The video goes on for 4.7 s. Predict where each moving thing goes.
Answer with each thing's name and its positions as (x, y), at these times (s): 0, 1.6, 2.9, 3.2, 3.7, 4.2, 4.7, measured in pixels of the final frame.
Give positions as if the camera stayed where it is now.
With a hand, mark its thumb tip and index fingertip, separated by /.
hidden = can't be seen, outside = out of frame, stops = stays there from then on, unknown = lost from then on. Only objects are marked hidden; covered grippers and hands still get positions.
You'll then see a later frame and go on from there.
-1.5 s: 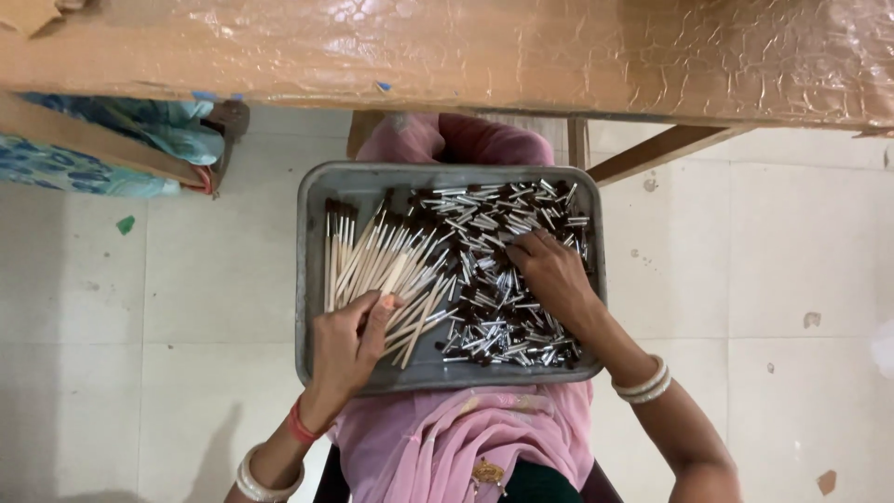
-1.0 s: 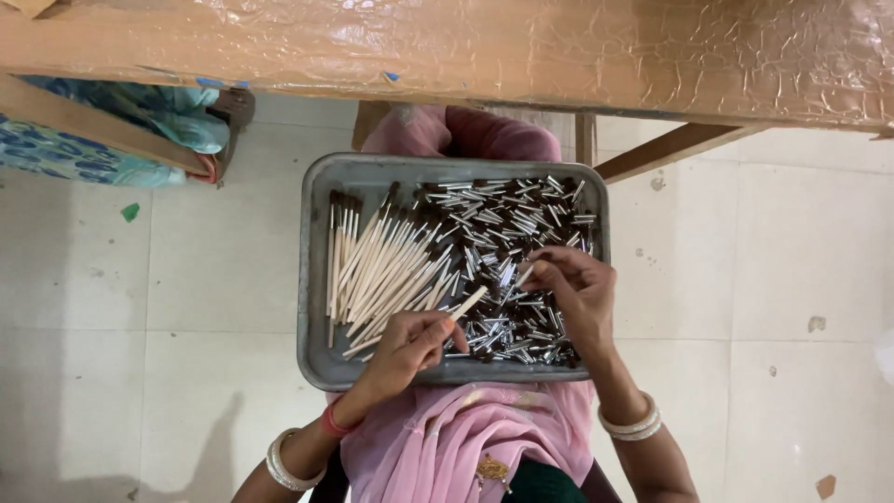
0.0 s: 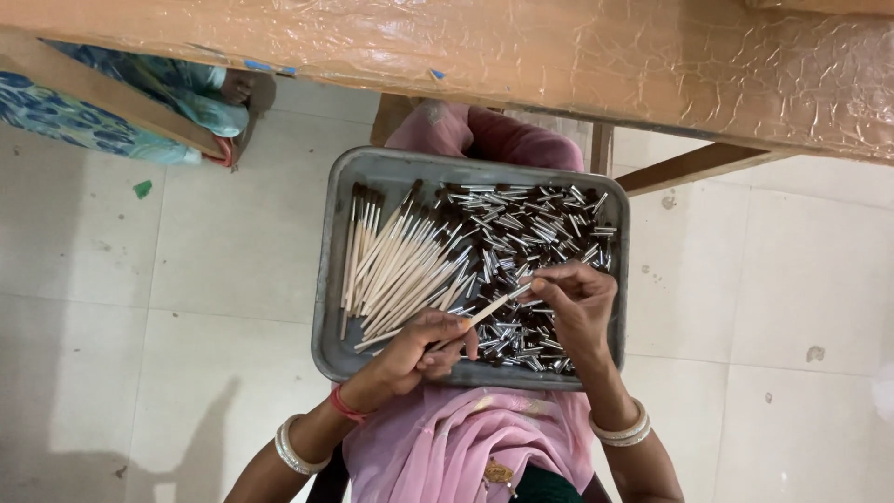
left hand: (463, 322)/(465, 355) (352, 408)/(363, 363) outside unknown

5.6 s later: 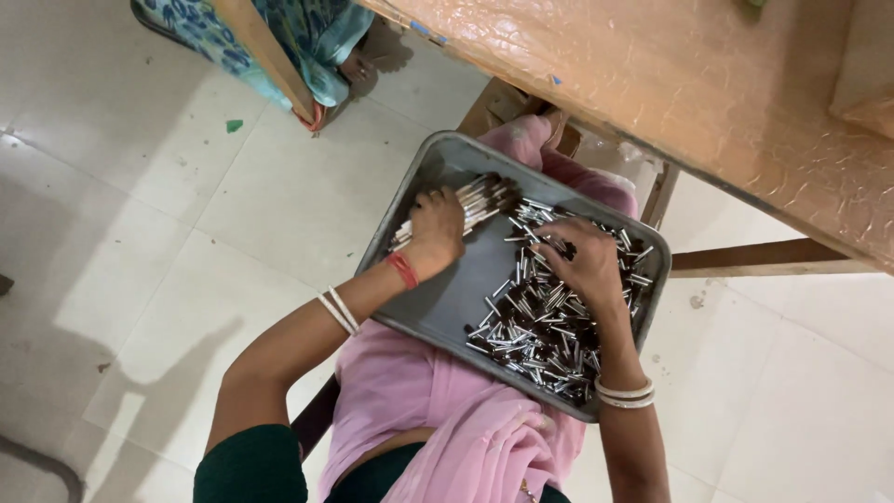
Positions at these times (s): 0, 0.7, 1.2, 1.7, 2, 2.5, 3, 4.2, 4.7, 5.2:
bunch of wooden-handled paintbrushes: (458, 212) (487, 227) (529, 226) (532, 228) (533, 226) (530, 224) (524, 215) (588, 197) outside outside
left hand: (451, 241)/(440, 201) (504, 256)/(501, 237) (531, 257)/(535, 212) (537, 257)/(542, 218) (537, 254)/(543, 221) (531, 253)/(534, 214) (527, 242)/(536, 206) (508, 252)/(524, 217) (475, 231)/(498, 211) unknown
right hand: (531, 250)/(537, 230) (531, 257)/(538, 228) (494, 243)/(506, 219) (503, 239)/(511, 219) (505, 237)/(514, 215) (498, 236)/(505, 220) (487, 233)/(503, 200) (552, 213)/(567, 189) outside outside

